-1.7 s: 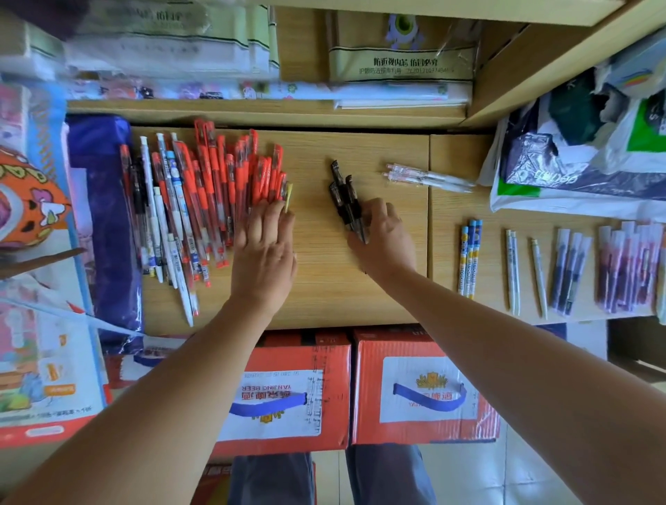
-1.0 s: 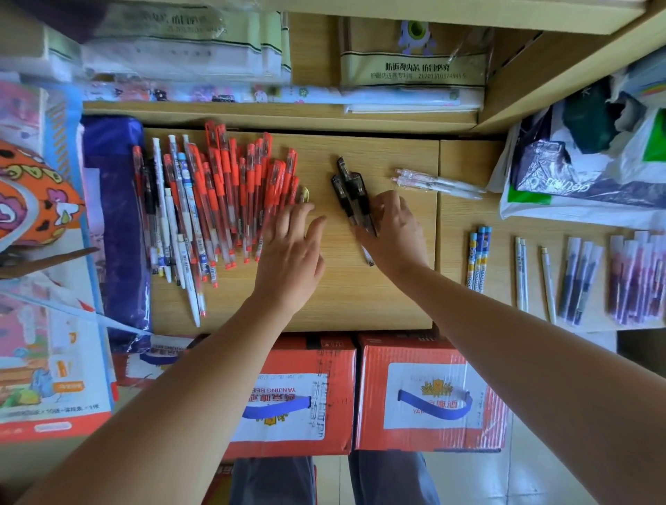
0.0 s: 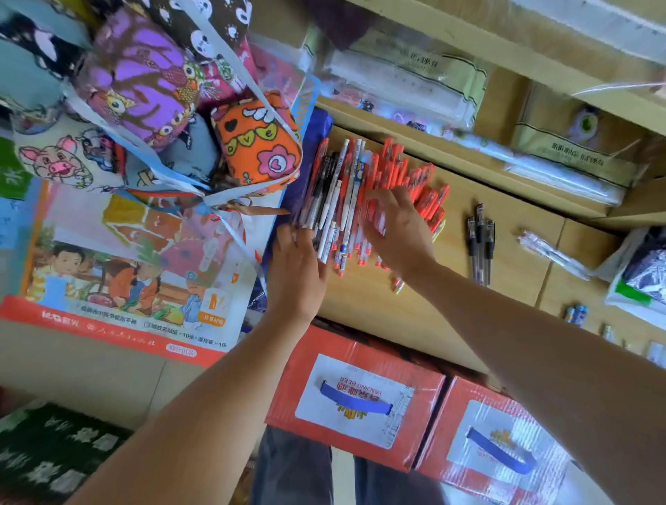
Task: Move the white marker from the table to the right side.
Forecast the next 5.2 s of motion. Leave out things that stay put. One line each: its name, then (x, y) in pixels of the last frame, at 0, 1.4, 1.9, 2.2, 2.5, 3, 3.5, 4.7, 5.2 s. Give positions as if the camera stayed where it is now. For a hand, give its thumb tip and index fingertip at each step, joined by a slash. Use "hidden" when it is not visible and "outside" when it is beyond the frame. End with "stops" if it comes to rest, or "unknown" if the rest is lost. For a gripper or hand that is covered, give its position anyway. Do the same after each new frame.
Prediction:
pair of white pens: hidden hidden (333, 235) (357, 253) (388, 242) (382, 239) (396, 241) (417, 251) (490, 270)
bunch of slim white pens: (338, 187) (338, 187) (338, 187) (338, 187) (341, 182) (344, 179) (360, 185) (368, 189) (473, 267)
left hand: (316, 260)/(309, 238) (324, 243)/(311, 253) (329, 262)/(326, 267) (335, 245)/(329, 242) (329, 209)/(322, 197) (333, 207)/(323, 209) (353, 203)/(343, 208) (359, 217)/(349, 227) (442, 286)/(442, 292)
right hand: (364, 217)/(369, 194) (357, 219)/(354, 220) (324, 217)/(344, 232) (357, 216)/(361, 236) (385, 208)/(391, 235) (385, 203)/(385, 230) (400, 206)/(392, 227) (425, 219)/(417, 243) (495, 234)/(491, 249)

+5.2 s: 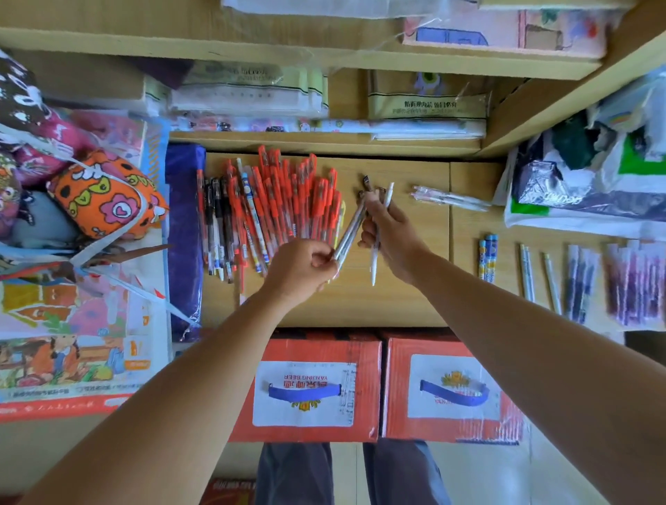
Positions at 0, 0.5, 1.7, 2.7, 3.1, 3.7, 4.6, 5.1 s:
bunch of black pens: (378, 212) (378, 212) (378, 212) (378, 212) (378, 212) (378, 212) (362, 216) (352, 217)
pair of white pens: (380, 233) (468, 277) (549, 264) (551, 267) (569, 260) (474, 265) (431, 260) (422, 259)
bunch of slim white pens: (348, 237) (442, 283) (540, 291) (542, 281) stops
left hand: (336, 263)/(337, 268) (440, 290)/(434, 300) (500, 288)/(501, 262) (506, 284)/(508, 262) (513, 270)/(508, 273) (474, 286)/(479, 308) (373, 277)/(376, 242) (363, 285)/(363, 249)
right hand: (364, 200)/(363, 215) (444, 253)/(443, 262) (532, 272)/(548, 269) (533, 270)/(555, 264) (564, 236)/(552, 248) (469, 262)/(465, 268) (425, 266)/(428, 267) (414, 270)/(430, 251)

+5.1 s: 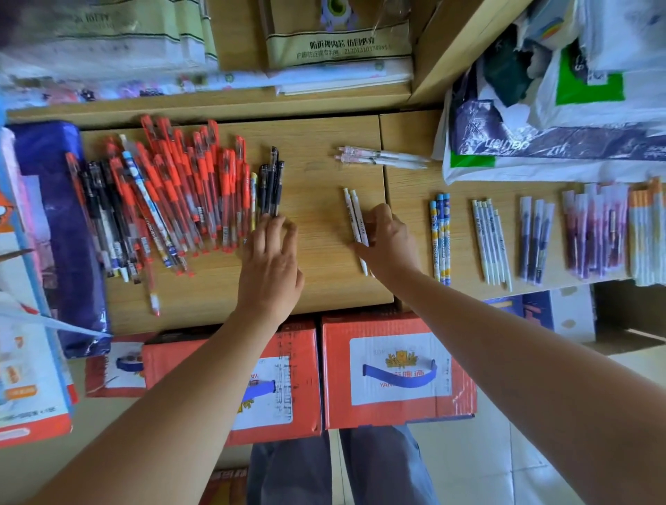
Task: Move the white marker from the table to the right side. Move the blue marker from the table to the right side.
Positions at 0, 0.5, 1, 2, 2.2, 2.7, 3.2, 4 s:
blue patterned pen: (149, 203) (149, 203) (149, 203) (149, 203) (149, 198) (152, 194) (164, 207) (182, 248)
left hand: (294, 268)/(288, 227) (298, 269)/(297, 230) (309, 267)/(309, 242) (171, 261)/(172, 226) (169, 259)/(157, 217) (162, 226)/(153, 232) (169, 263)/(164, 268) (130, 277)/(111, 277)
right hand: (350, 245)/(367, 221) (363, 242)/(373, 226) (361, 250)/(357, 247) (249, 210)/(254, 203) (224, 212)/(221, 187) (226, 211)/(225, 197) (177, 210)/(189, 209) (154, 241)/(179, 252)

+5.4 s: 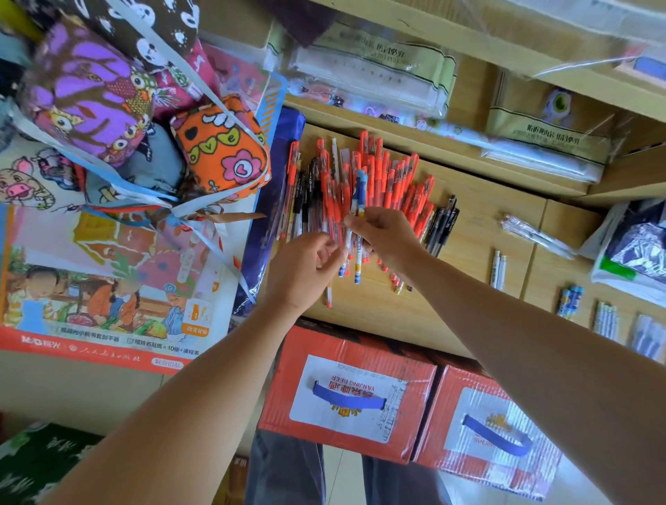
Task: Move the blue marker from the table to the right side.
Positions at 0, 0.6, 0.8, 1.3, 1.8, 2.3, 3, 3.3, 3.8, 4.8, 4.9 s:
blue patterned pen: (360, 226) (371, 223) (350, 217) (351, 242) (336, 251) (335, 257) (463, 312) (525, 338) (592, 366) (574, 333) (572, 332)
blue patterned pen: (350, 231) (366, 220) (344, 219) (346, 241) (333, 249) (331, 256) (454, 306) (513, 333) (578, 361) (562, 329) (561, 328)
blue patterned pen: hidden (330, 217) (330, 217) (330, 217) (330, 217) (330, 217) (442, 281) (518, 325) (585, 356) (556, 330) (555, 329)
left hand: (343, 246)/(335, 250) (318, 228)/(316, 215) (328, 225)/(321, 211) (313, 240)/(306, 242) (305, 245)/(301, 243) (305, 245)/(301, 245) (441, 272)/(440, 288) (532, 310)/(520, 318) (590, 322)/(589, 331) (561, 328)/(550, 310) (560, 330)/(550, 312)
right hand: (347, 215)/(356, 236) (365, 208)/(365, 226) (342, 211)/(356, 229) (342, 233)/(355, 243) (327, 239)/(344, 244) (329, 245)/(343, 252) (447, 294)/(456, 310) (507, 320)/(515, 338) (574, 364)/(591, 374) (583, 324)/(586, 324) (582, 324)/(585, 325)

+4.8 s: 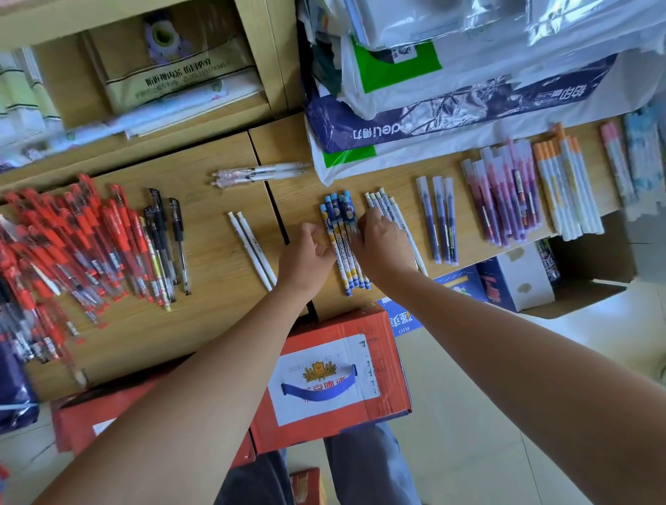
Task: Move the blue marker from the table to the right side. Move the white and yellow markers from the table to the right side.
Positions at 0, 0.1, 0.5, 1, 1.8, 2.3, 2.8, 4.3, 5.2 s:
blue patterned pen: (351, 242) (350, 241) (338, 233) stops
white pen with translucent cap: (31, 262) (31, 262) (31, 262) (31, 262) (31, 262) (31, 262) (31, 262) outside (265, 238)
left hand: (336, 245)/(324, 233) (336, 248)/(325, 234) (324, 245)/(317, 233) (151, 283)/(151, 274) (68, 361)/(69, 371) (57, 341)/(53, 334) (36, 329)/(11, 297) (35, 322)/(12, 298) (201, 292)/(192, 254)
right hand: (355, 227)/(366, 223) (356, 228)/(366, 224) (357, 222)/(362, 215) (188, 263)/(187, 261) (100, 320)/(104, 322) (64, 307)/(66, 308) (45, 266)/(26, 248) (1, 274)/(14, 272) (270, 248)/(274, 240)

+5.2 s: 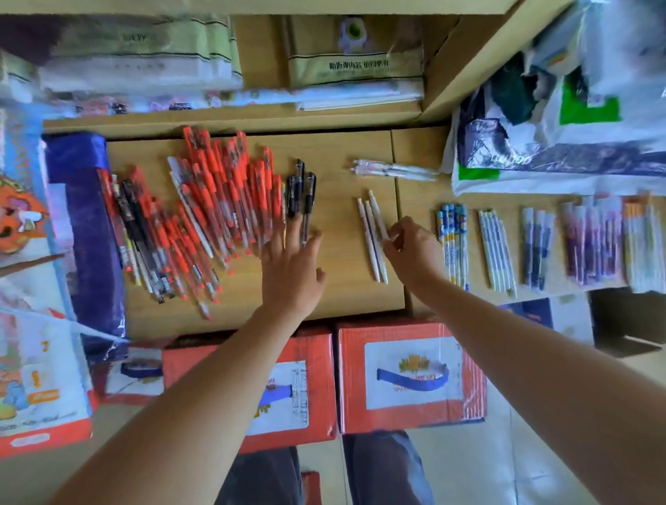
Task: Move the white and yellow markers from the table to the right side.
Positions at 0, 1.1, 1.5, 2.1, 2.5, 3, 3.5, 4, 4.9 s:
bunch of black pens: (300, 201) (300, 201) (300, 201) (300, 201) (300, 201) (300, 201) (300, 201) (300, 201) (272, 197)
white pen with translucent cap: (382, 229) (347, 229) stops
yellow and white pen: (289, 219) (289, 219) (292, 209) (208, 203) (198, 214) (208, 222) (206, 220) (306, 210) (324, 232)
yellow and white pen: (130, 250) (130, 250) (130, 250) (130, 250) (131, 236) (133, 237) (137, 208) (294, 214) (318, 231)
left hand: (320, 265)/(318, 228) (243, 268)/(246, 235) (211, 251)/(202, 251) (141, 280)/(122, 277) (144, 277)/(142, 277) (151, 272)/(153, 279) (146, 255)/(150, 255) (295, 265)/(292, 260) (278, 266)/(279, 226)
right hand: (389, 239)/(391, 233) (287, 241)/(297, 233) (279, 229)/(297, 241) (222, 231)/(217, 223) (213, 241)/(211, 237) (217, 246)/(216, 243) (208, 251)/(205, 246) (295, 242)/(301, 258) (322, 247)/(327, 250)

